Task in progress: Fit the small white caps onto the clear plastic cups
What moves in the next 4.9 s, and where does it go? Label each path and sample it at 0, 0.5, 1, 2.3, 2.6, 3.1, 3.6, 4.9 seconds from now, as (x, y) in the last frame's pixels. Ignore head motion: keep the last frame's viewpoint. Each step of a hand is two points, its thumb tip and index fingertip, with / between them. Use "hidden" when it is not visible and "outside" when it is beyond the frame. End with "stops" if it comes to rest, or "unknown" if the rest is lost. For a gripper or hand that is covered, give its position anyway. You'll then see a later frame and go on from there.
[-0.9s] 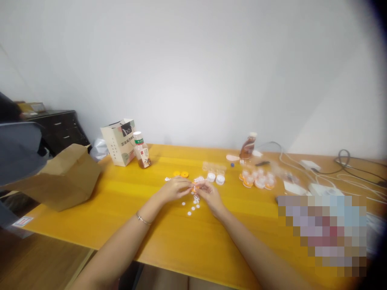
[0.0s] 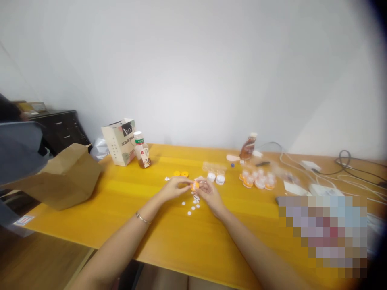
orange round base: (196, 185) (198, 181) (221, 172) (200, 181) (200, 183) (198, 186) (195, 190) hidden
white round cap: (211, 175) (211, 175) (213, 176) (193, 178) (196, 181) (195, 184) (193, 186) hidden
left hand: (191, 187)/(194, 184) (188, 181)/(192, 176) (211, 177)/(211, 175) (193, 180)/(193, 174) (196, 183)/(198, 177) (194, 188)/(199, 180) (192, 189)/(198, 182) (190, 190)/(195, 184)
right hand: (196, 188)/(198, 182) (200, 184)/(202, 176) (219, 175)/(225, 170) (199, 184)/(201, 178) (197, 187)/(199, 180) (195, 190)/(199, 180) (193, 192)/(198, 186) (208, 184)/(212, 184)

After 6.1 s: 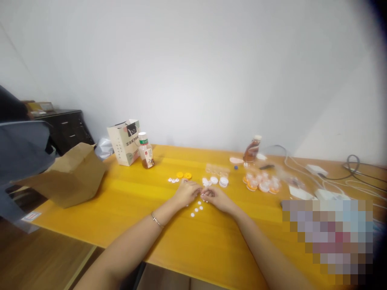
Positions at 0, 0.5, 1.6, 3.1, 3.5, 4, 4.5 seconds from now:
small white plastic piece: (203, 193) (206, 187) (201, 187) (200, 186) (204, 183) (208, 185) (207, 185)
small white plastic piece: (201, 201) (201, 201) (201, 201) (201, 201) (201, 201) (201, 200) (204, 190)
left hand: (199, 190)/(202, 192) (199, 191)/(201, 193) (199, 186)/(199, 184) (200, 185)/(199, 185) (201, 187)/(204, 186) (205, 202)/(205, 202) (202, 190)/(204, 191)
right hand: (202, 196)/(202, 195) (206, 187)/(206, 186) (203, 188)/(201, 186) (200, 190)/(200, 186) (203, 188)/(203, 181) (208, 184)/(207, 182) (206, 186)/(206, 183)

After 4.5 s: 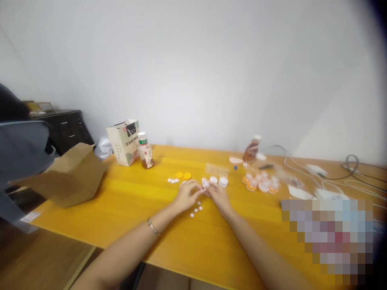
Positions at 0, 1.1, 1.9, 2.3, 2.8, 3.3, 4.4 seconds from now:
orange round base: (186, 188) (186, 188) (186, 188) (186, 188) (186, 188) (187, 189) (198, 194)
white round cap: (185, 184) (185, 184) (185, 184) (185, 184) (185, 184) (187, 186) (198, 192)
small white plastic piece: (206, 185) (200, 187) (199, 185) (184, 177) (186, 181) (186, 181) (198, 188)
left hand: (202, 190)/(203, 191) (198, 186)/(199, 185) (200, 186)/(200, 185) (185, 177)/(187, 177) (187, 181)/(189, 181) (188, 182)/(190, 182) (198, 189)/(201, 188)
right hand: (205, 186)/(205, 184) (200, 189)/(196, 185) (200, 188)/(197, 184) (204, 184)/(202, 182) (205, 185)/(202, 184) (204, 185)/(202, 184) (197, 195)/(196, 191)

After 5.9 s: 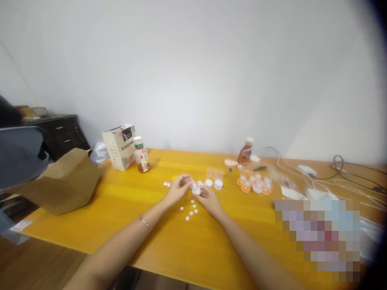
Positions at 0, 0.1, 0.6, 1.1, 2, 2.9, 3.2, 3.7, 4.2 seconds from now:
clear plastic cup: (190, 181) (192, 184) (192, 188) (191, 190) (192, 188) (192, 188) (192, 188) (191, 186) (190, 192)
right hand: (194, 193)/(195, 188) (194, 193)/(194, 188) (192, 194)/(190, 188) (195, 195)/(192, 198) (195, 193)/(191, 194) (192, 193)/(188, 186) (191, 194)/(190, 189) (194, 194)/(192, 196) (191, 197)/(187, 193)

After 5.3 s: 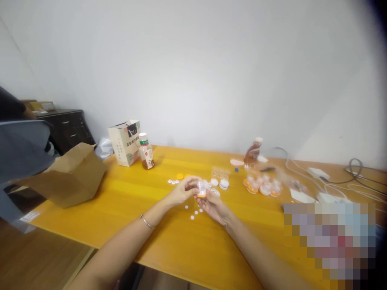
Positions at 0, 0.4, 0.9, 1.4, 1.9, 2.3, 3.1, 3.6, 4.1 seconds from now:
orange round base: (201, 195) (200, 192) (209, 188) hidden hidden hidden hidden hidden (248, 189)
white round cap: (201, 192) (200, 188) (208, 185) (230, 185) (246, 185) hidden hidden (248, 186) (248, 186)
clear plastic cup: (201, 187) (200, 186) (208, 183) (230, 183) (247, 182) hidden hidden (249, 184) (249, 184)
orange round base: (180, 176) (180, 176) (180, 176) (180, 176) (180, 176) (180, 176) (180, 177) (189, 188) (188, 193)
small white disc: hidden hidden (173, 182) (173, 182) (173, 182) (175, 182) (188, 192) hidden hidden
left hand: (200, 191)/(201, 181) (199, 192)/(199, 182) (206, 200)/(205, 180) (197, 193)/(201, 180) (169, 173)/(173, 168) (177, 181)/(175, 180) (183, 178)/(182, 176) (190, 193)/(191, 183) (180, 199)/(179, 196)
right hand: (206, 191)/(200, 189) (198, 196)/(205, 187) (207, 189)/(210, 181) unknown

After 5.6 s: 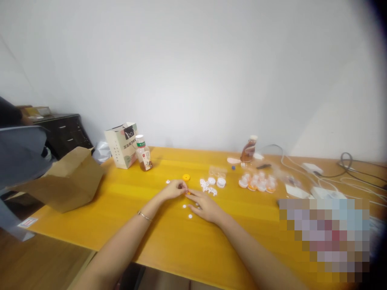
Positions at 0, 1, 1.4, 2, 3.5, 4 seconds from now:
orange round base: (187, 193) (190, 191) (190, 191) (191, 191) (192, 192) (195, 188)
left hand: (186, 190)/(186, 191) (188, 192)/(190, 190) (188, 192)/(191, 191) (188, 192)/(192, 191) (191, 193)/(192, 193) (193, 189)/(194, 190)
right hand: (191, 205)/(185, 195) (194, 203)/(189, 190) (193, 203)/(190, 188) (194, 203)/(191, 187) (195, 198)/(190, 198) (196, 190)/(197, 187)

